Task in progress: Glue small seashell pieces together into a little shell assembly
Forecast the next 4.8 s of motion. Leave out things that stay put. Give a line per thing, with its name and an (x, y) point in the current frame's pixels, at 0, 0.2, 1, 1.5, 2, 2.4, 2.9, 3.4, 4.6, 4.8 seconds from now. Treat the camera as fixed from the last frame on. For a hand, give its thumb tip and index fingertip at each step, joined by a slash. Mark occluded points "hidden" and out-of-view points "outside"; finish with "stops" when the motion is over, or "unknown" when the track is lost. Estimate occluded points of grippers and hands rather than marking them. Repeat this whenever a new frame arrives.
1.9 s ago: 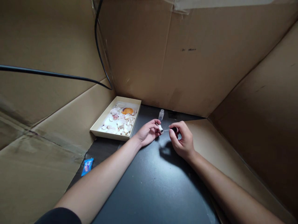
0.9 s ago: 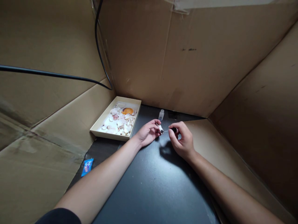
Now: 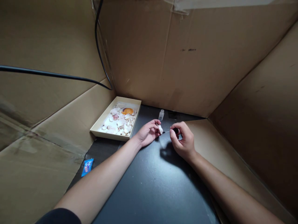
black glue cap with brush: (175, 131) (175, 130) (174, 130) (174, 129) (173, 130) (173, 130) (172, 130) (172, 131) (171, 102) (168, 100)
right hand: (171, 131)/(170, 131) (170, 130)/(170, 130) (171, 130)/(170, 129) (170, 130)/(169, 130) (170, 130)/(170, 130) (170, 130)/(169, 130) (169, 131)/(168, 130) (169, 130)/(169, 130) (170, 105)/(169, 101) (168, 102)/(164, 98)

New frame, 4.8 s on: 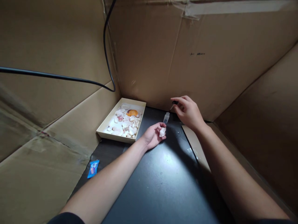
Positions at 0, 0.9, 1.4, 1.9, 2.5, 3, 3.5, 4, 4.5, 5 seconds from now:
black glue cap with brush: (175, 103) (168, 113) (171, 112) (169, 110) (170, 110) (172, 110) (173, 111) (173, 112) (174, 112) (174, 109)
left hand: (163, 129)/(164, 126) (163, 130)/(164, 126) (163, 129)/(164, 126) (160, 121)/(164, 125) stops
right hand: (175, 105)/(170, 100) (167, 114)/(164, 110) (170, 111)/(168, 107) (167, 109)/(164, 107) (170, 110)/(167, 107) (169, 112)/(171, 110) (171, 111)/(172, 111) (173, 113)/(169, 111) (171, 111)/(170, 114) (176, 109)/(170, 106)

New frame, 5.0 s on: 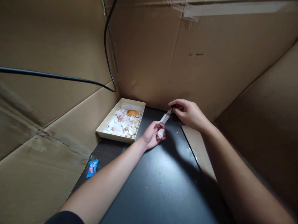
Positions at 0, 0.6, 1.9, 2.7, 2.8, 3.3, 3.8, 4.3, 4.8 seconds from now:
right hand: (175, 109)/(169, 106) (172, 112)/(166, 109) (170, 111)/(171, 113) (173, 112)/(170, 109) (173, 111)/(170, 108) (174, 107)/(171, 103) (170, 108)/(169, 113) (169, 108)/(167, 112) (170, 113)/(166, 110)

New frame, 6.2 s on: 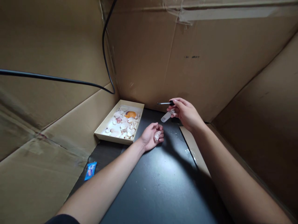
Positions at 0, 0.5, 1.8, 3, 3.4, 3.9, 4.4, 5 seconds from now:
black glue cap with brush: (170, 103) (165, 111) (174, 123) (172, 134) (174, 131) (173, 133) stops
left hand: (159, 124)/(160, 129) (159, 132)/(161, 129) (160, 134)/(161, 125) (158, 136)/(156, 133) (159, 134)/(155, 132) (159, 135)/(155, 132) (158, 136)/(156, 132) (157, 136)/(156, 130)
right hand: (171, 100)/(170, 103) (166, 109)/(166, 109) (172, 124)/(170, 120) (171, 135)/(167, 131) (171, 133)/(169, 129) (170, 134)/(167, 131) stops

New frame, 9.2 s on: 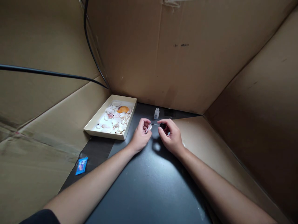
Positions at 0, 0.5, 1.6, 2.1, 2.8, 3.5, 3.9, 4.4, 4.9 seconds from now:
left hand: (152, 131)/(150, 124) (151, 130)/(150, 123) (151, 129)/(149, 123) (151, 129)/(149, 123) (152, 124)/(148, 118) (152, 123)/(148, 120) (151, 123)/(147, 119) (150, 122)/(146, 119) (149, 124)/(147, 118)

